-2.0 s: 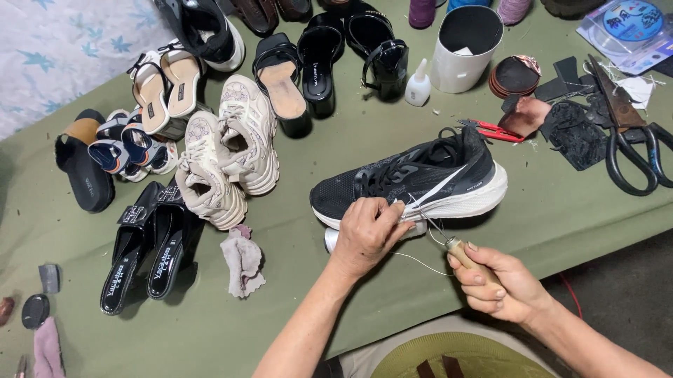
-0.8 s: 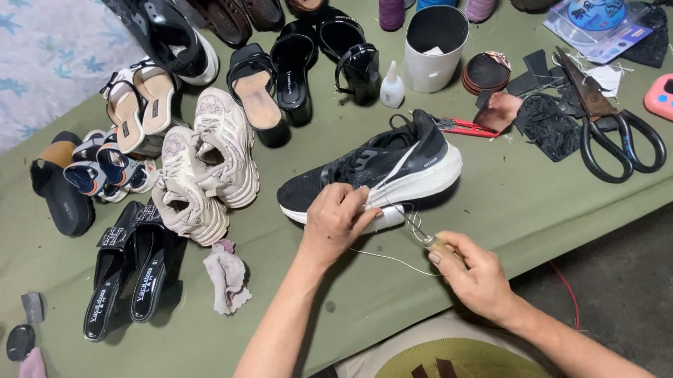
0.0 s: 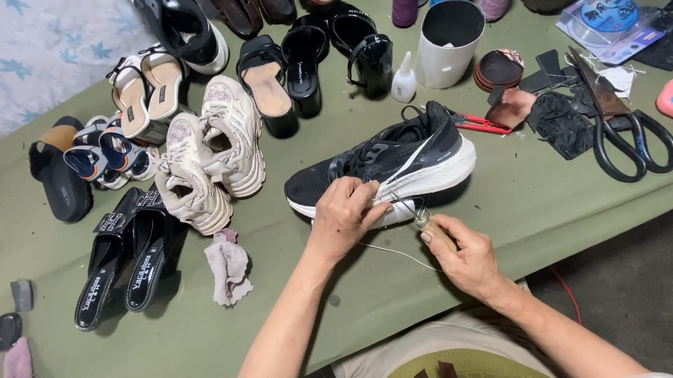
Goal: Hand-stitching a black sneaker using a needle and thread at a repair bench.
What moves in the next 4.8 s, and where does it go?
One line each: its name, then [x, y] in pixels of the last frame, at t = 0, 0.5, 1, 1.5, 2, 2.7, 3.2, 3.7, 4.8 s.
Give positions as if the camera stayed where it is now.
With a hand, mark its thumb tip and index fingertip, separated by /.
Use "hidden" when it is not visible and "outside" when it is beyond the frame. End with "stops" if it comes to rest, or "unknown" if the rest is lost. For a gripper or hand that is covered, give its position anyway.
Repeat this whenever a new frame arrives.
wooden-handled stitching awl: [436, 233] [433, 231] [430, 233] [422, 231] [420, 224] [423, 203] [419, 221] [432, 230] [414, 206]
white thread strand: [404, 254] [405, 255] [401, 254] [398, 257] [399, 258] [414, 269] stops
right hand: [427, 231]/[425, 220] [428, 229]/[423, 223] [415, 235]/[427, 218] [407, 237]/[409, 216] [407, 228]/[416, 209] [415, 208]/[418, 199] [410, 219]/[412, 221] [412, 209]/[413, 215] [404, 214]/[408, 201]

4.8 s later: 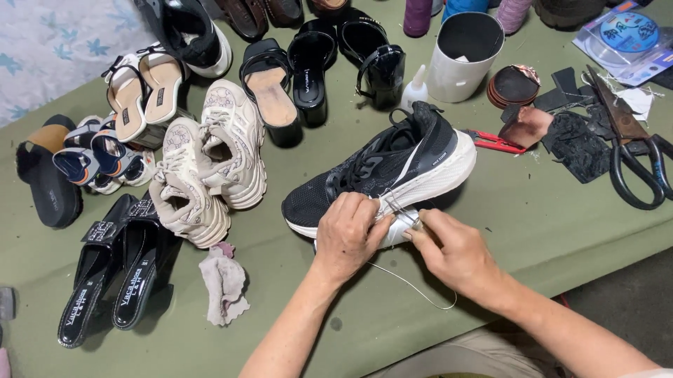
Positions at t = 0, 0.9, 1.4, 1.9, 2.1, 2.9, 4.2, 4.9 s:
wooden-handled stitching awl: [423, 225] [430, 242] [422, 231] [424, 233] [423, 222] [418, 215] [432, 242] [411, 231]
right hand: [411, 233]/[416, 220] [407, 216]/[412, 223] [411, 238]/[417, 218] [419, 239]/[413, 231] [416, 229]/[419, 218] [411, 220]/[418, 216] [418, 215]/[408, 220] [405, 219]/[405, 222]

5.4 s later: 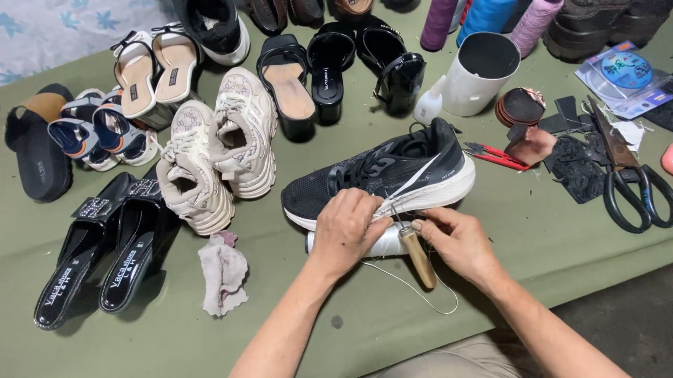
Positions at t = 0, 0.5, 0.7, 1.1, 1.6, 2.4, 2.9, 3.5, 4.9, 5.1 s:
black sneaker with white sole: [385, 178] [383, 175] [382, 175] [381, 174] [372, 174] [364, 175] [355, 176] [368, 176] [379, 175] [381, 176]
right hand: [413, 224]/[410, 210] [415, 220]/[410, 206] [422, 224]/[416, 215] [409, 207]/[400, 187] [410, 185]/[402, 188] [388, 178]/[389, 184] [376, 190]/[380, 190] [405, 186]/[404, 190] [417, 188]/[409, 192] [417, 186]/[411, 190]

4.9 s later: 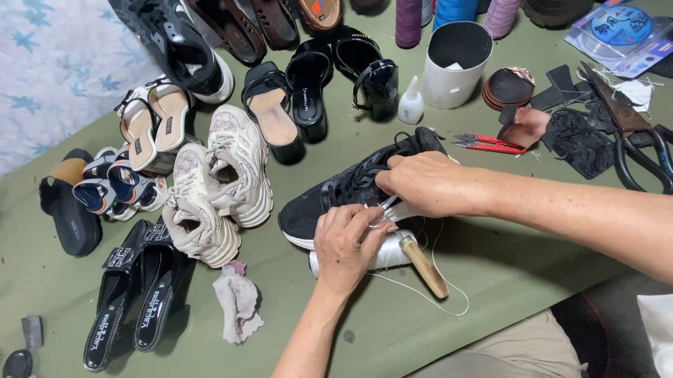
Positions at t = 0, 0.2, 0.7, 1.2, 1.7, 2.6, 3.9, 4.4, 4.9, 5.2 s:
black sneaker with white sole: [365, 187] [368, 187] [373, 185] [379, 187] [384, 189] [390, 191] [386, 187] [381, 186] [363, 190] [341, 197]
wooden-handled stitching awl: [423, 266] [423, 266] [423, 266] [423, 266] [418, 273] [423, 257] [408, 230] [438, 263] stops
white thread strand: [431, 300] [432, 300] [436, 301] [438, 301] [450, 308] [418, 287] [436, 300] stops
left hand: [391, 226]/[380, 213] [379, 217]/[381, 217] [372, 215]/[371, 219] [375, 219]/[378, 223] [375, 219]/[377, 222] [377, 217]/[379, 221] [377, 219]/[379, 222] [378, 221]/[377, 225] [371, 223]/[372, 232] [367, 224]/[367, 234]
right hand: [404, 193]/[397, 199] [405, 192]/[400, 195] [421, 196]/[407, 192] [431, 199]/[422, 195] [413, 246]/[414, 248] [414, 256]/[415, 258] [393, 228]/[403, 224] [406, 202]/[402, 202] [395, 194]/[400, 197] [370, 193]/[372, 195]

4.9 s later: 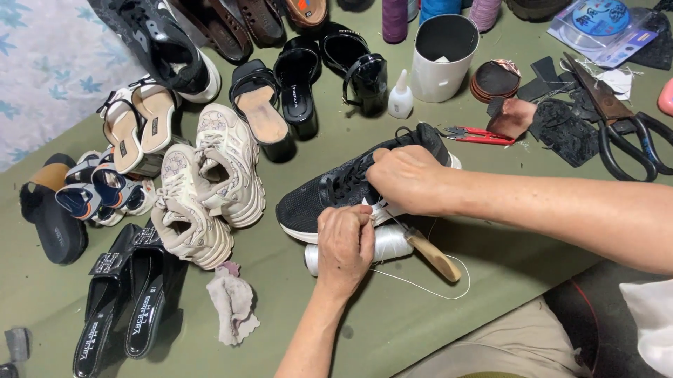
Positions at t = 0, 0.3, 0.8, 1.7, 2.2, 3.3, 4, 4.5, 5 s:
black sneaker with white sole: [357, 184] [335, 192] [331, 192] [369, 185] [384, 177] [388, 183] [370, 177] stops
wooden-handled stitching awl: [432, 256] [432, 256] [432, 256] [432, 256] [432, 256] [427, 237] [437, 253] stops
left hand: [367, 217]/[367, 226] [362, 218]/[363, 228] [349, 218]/[353, 225] [359, 215]/[361, 197] [384, 207]/[385, 194] [357, 220]/[377, 214] [357, 221]/[372, 204] [409, 241]/[380, 203] [377, 218]/[378, 216]
right hand: [389, 187]/[394, 190] [363, 188]/[366, 189] [361, 196]/[367, 198] [423, 184]/[420, 184] [426, 178]/[423, 180] [414, 228]/[412, 241] [394, 199]/[390, 204] stops

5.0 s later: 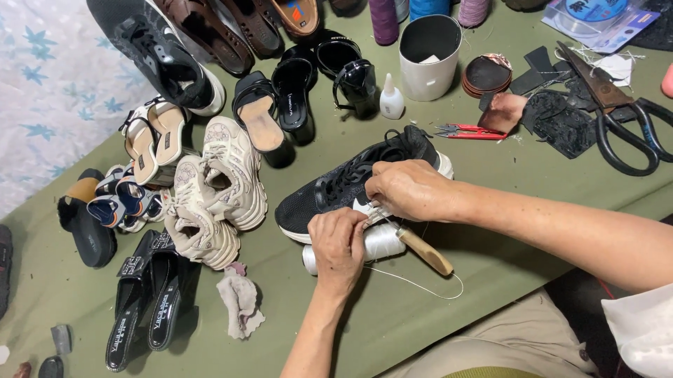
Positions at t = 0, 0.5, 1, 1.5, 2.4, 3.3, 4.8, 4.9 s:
black sneaker with white sole: [355, 185] [348, 185] [343, 195] [327, 201] [317, 206] [354, 188] [401, 187] [400, 188]
white thread strand: [426, 290] [424, 290] [422, 292] [422, 293] [422, 292] [427, 290] [435, 291] [407, 280]
left hand: [364, 220]/[365, 219] [351, 221]/[354, 221] [349, 223]/[350, 224] [346, 224]/[349, 225] [344, 226]/[348, 230] [366, 214]/[364, 216] [378, 199]/[384, 195] [377, 206]/[383, 198]
right hand: [379, 197]/[378, 202] [373, 198]/[378, 200] [379, 193]/[378, 192] [363, 186]/[364, 189] [348, 199]/[356, 203] [393, 191]/[391, 196] [404, 222]/[395, 241] [407, 227]/[398, 245]

